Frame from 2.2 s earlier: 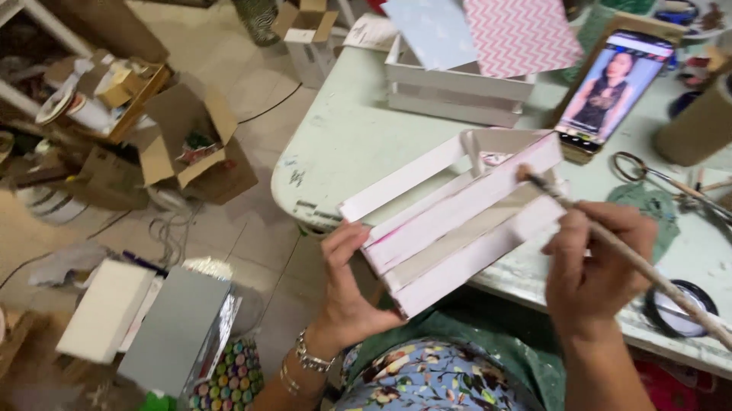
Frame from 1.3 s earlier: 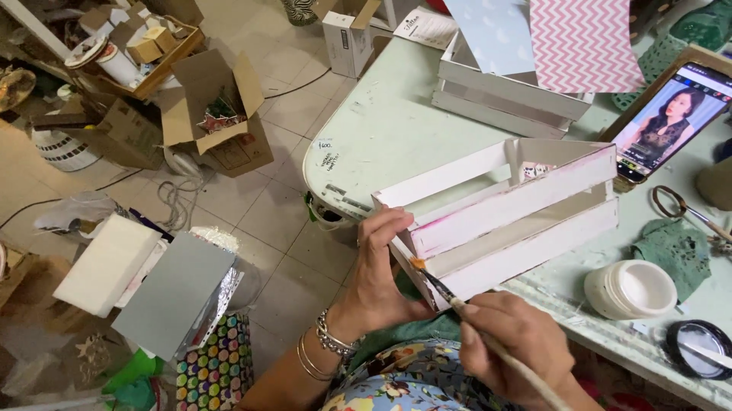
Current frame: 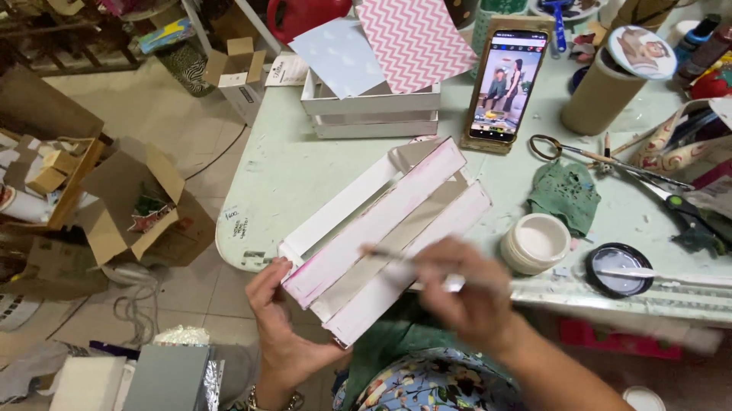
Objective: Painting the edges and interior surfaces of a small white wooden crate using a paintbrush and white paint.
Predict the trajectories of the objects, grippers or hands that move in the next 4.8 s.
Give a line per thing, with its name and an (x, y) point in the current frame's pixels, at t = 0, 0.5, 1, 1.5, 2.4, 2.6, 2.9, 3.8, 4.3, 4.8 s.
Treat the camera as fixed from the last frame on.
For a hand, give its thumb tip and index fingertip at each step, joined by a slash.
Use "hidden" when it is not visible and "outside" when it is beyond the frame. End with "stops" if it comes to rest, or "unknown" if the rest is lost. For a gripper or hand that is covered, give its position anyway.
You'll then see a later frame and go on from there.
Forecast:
long wooden paintbrush: (532, 297) (519, 277) (577, 220) (595, 211) (625, 129) (609, 129) (632, 206) (599, 131) (611, 163) (612, 221)
right hand: (428, 271)/(424, 264) (410, 257)/(404, 243) (465, 202)/(463, 200) (490, 187)/(490, 184) (549, 122)/(546, 140) (542, 125)/(542, 146) (552, 172)/(552, 181) (503, 159)/(514, 169) (527, 168)/(533, 182) (531, 194)/(535, 200)

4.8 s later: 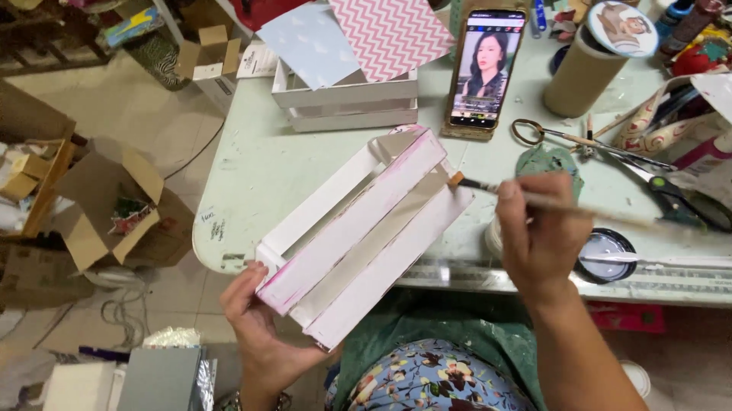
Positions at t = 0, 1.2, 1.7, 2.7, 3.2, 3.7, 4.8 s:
white wooden crate with pink streaks: (364, 234) (341, 238) (337, 239) (334, 241) (336, 242) (335, 243) (336, 235)
long wooden paintbrush: (595, 213) (424, 313) (405, 312) (394, 346) (376, 299) (390, 289) (401, 350)
right hand: (511, 187)/(516, 193) (363, 316)/(366, 308) (342, 308)/(348, 307) (339, 326)/(344, 313) (307, 298)/(314, 293) (321, 286)/(327, 279) (357, 331)/(358, 320)

